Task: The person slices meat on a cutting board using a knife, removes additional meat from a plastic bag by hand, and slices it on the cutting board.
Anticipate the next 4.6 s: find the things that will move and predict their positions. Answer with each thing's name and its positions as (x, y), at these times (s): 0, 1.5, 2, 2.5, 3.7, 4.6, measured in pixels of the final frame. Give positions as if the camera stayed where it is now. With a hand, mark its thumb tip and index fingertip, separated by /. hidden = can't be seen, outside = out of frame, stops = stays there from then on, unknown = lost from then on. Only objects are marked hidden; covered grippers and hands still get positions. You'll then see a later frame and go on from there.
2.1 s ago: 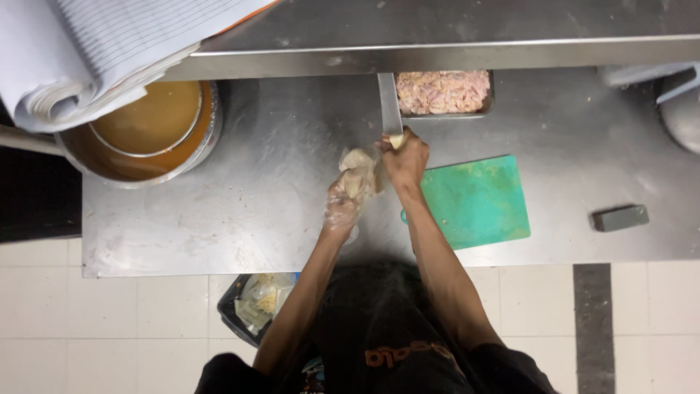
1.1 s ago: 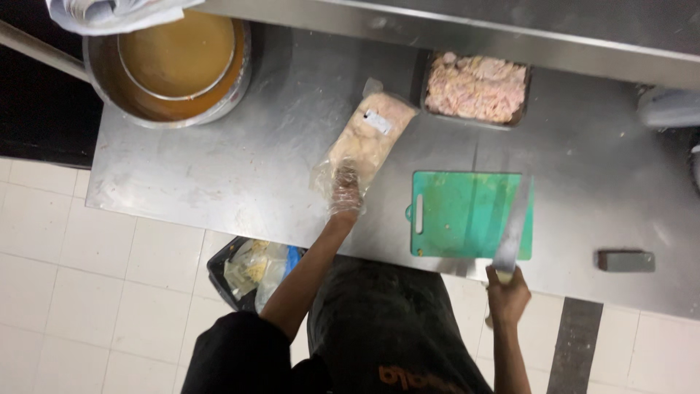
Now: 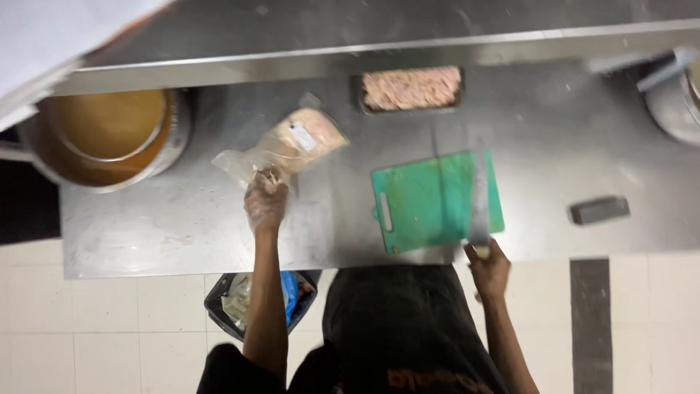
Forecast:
long knife with cream handle: (479, 213) (494, 240) (493, 237) (489, 235) (496, 221) (496, 221)
clear plastic bag of meat: (287, 148) (301, 159) (309, 156) (296, 160) (312, 180) (312, 180)
handful of raw meat: (270, 178) (441, 205) (441, 205) (441, 205) (441, 205) hidden
left hand: (277, 178)/(275, 178) (327, 199)/(325, 188) (320, 186)/(321, 196) (346, 188)/(335, 172) (458, 172)/(421, 151) (459, 169)/(421, 143)
right hand: (467, 245)/(476, 236) (478, 275)/(484, 269) (475, 273)/(482, 269) (474, 270)/(480, 266) (427, 227)/(435, 221) (440, 224)/(450, 216)

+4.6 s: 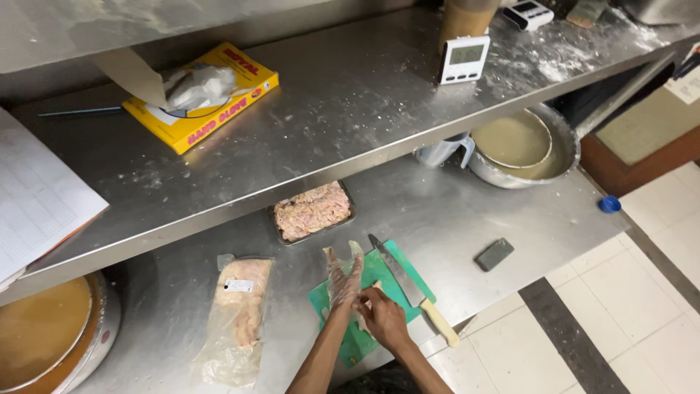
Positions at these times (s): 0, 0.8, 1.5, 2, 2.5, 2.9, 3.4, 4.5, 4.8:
long knife with cream handle: (413, 292) (413, 292) (413, 292) (406, 291) (426, 301) (446, 327) (465, 319) (414, 319) (416, 321)
handful of raw meat: hidden hidden (346, 305) (344, 303) (346, 294) (320, 309) stops
strip of raw meat: hidden hidden hidden hidden hidden (391, 305) (393, 307) (376, 301) (389, 293)
left hand: (359, 257)/(329, 249) (369, 255)/(334, 246) (370, 300)/(366, 300) (351, 304)/(359, 287) (373, 279)/(370, 284) (392, 306)/(385, 297) (405, 307)/(389, 290) (351, 309)/(352, 304) (395, 298)/(398, 291)
right hand: (358, 304)/(364, 294) (374, 298)/(376, 294) (432, 324)/(434, 315) (427, 330)/(433, 320) (441, 351)/(446, 340) (454, 382)/(461, 374) (470, 373)/(472, 365) (434, 349)/(438, 351) (432, 361)/(438, 356)

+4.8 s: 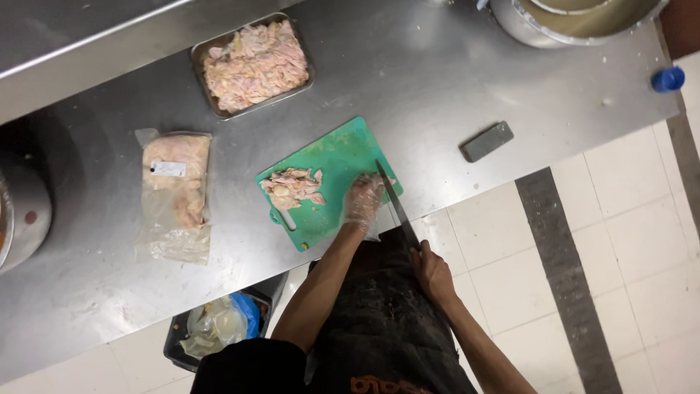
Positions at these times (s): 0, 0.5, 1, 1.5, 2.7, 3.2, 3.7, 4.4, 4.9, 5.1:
long knife with cream handle: (402, 217) (390, 217) hidden hidden (399, 183) (390, 201) (410, 214) (405, 195) (420, 192) (412, 199)
handful of raw meat: (292, 188) (292, 188) (292, 188) (292, 188) (292, 188) (292, 188) (292, 188) (309, 179) stops
strip of raw meat: (377, 184) (364, 191) hidden hidden (391, 172) (397, 177) (407, 174) (398, 168) stops
left hand: (383, 189)/(388, 182) (370, 190)/(368, 189) (364, 223)/(359, 228) (342, 242)/(341, 245) (385, 194)/(382, 193) (378, 181)/(377, 176) (376, 183)/(372, 183) (338, 180)/(332, 169) (347, 172)/(353, 178) (343, 205)/(339, 199)
right hand: (413, 253)/(421, 248) (415, 247)/(416, 256) (369, 272)/(372, 270) (367, 271)/(367, 268) (424, 213)/(430, 212) (414, 240)/(419, 225) (438, 255)/(445, 246) (424, 235)/(433, 234) (431, 235)/(440, 235) (429, 240)/(437, 238)

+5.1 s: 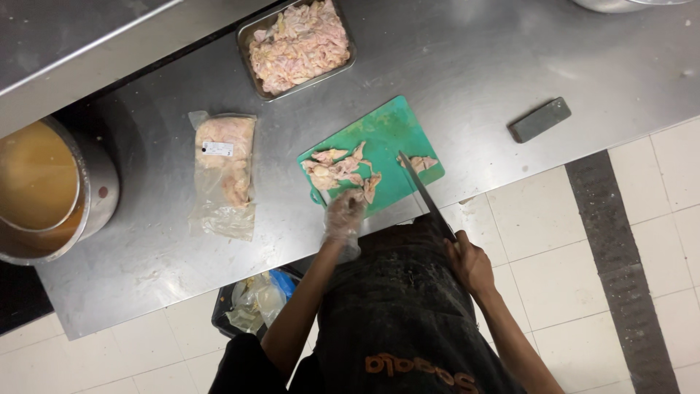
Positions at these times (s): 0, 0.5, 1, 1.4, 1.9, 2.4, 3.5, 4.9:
long knife with cream handle: (431, 205) (436, 202) (430, 205) (412, 202) (427, 215) (424, 212) (425, 179) (433, 195)
strip of raw meat: (370, 187) (389, 179) (384, 182) (383, 185) (379, 186) (391, 185) (385, 184) (394, 169)
left hand: (361, 201)/(357, 196) (390, 181)/(390, 164) (371, 189)/(364, 180) (395, 183)/(392, 185) (392, 180)/(388, 185) (387, 182)/(387, 178) (391, 197)/(382, 188) (376, 186)/(377, 179)
right hand: (447, 242)/(455, 240) (450, 241)/(457, 240) (447, 243)/(456, 238) (427, 236)/(438, 222) (451, 254)/(456, 239) (447, 248)/(454, 242) (440, 214)/(449, 208) (447, 235)/(456, 234)

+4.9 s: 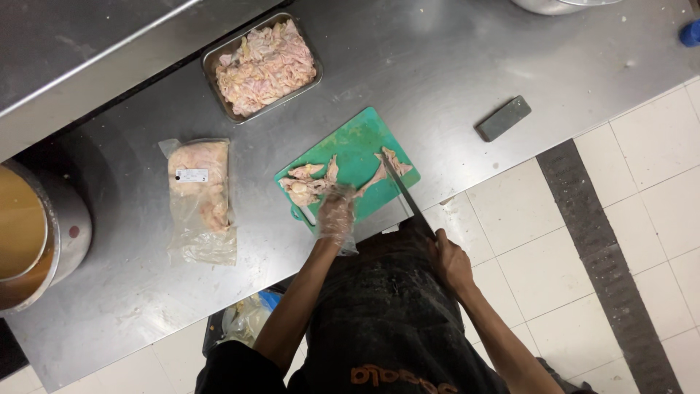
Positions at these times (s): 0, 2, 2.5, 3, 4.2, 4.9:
long knife with cream handle: (411, 202) (383, 206) (409, 208) (400, 223) (410, 206) (412, 201)
strip of raw meat: hidden (329, 175) (329, 175) (329, 175) (329, 175) (339, 159)
left hand: (355, 199)/(354, 192) (366, 205)/(364, 205) (376, 193)/(379, 199) (350, 193)/(346, 189) (366, 183)/(363, 178) (345, 155)/(347, 155)
right hand: (428, 241)/(437, 239) (406, 238)/(412, 222) (430, 241)/(436, 236) (428, 255)/(434, 245) (432, 251)/(438, 240) (433, 236)/(442, 230)

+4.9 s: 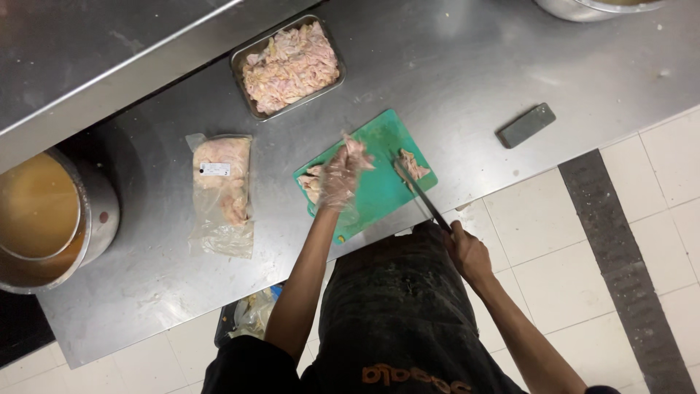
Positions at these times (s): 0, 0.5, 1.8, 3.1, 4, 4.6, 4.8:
long knife with cream handle: (425, 200) (415, 208) (411, 190) (395, 195) (417, 208) (389, 224) (407, 205)
strip of raw meat: (357, 153) (381, 182) (386, 183) (378, 184) hidden hidden hidden
left hand: (363, 150)/(364, 151) (367, 190)/(366, 190) (388, 191)/(388, 190) (385, 185)/(383, 184) (356, 193)/(355, 181) (326, 161)/(325, 160) (326, 157)/(328, 146)
right hand: (445, 237)/(454, 232) (439, 245)/(447, 238) (431, 228)/(439, 222) (412, 229)/(422, 216) (437, 243)/(444, 236) (422, 253)/(426, 241) (425, 243)/(432, 235)

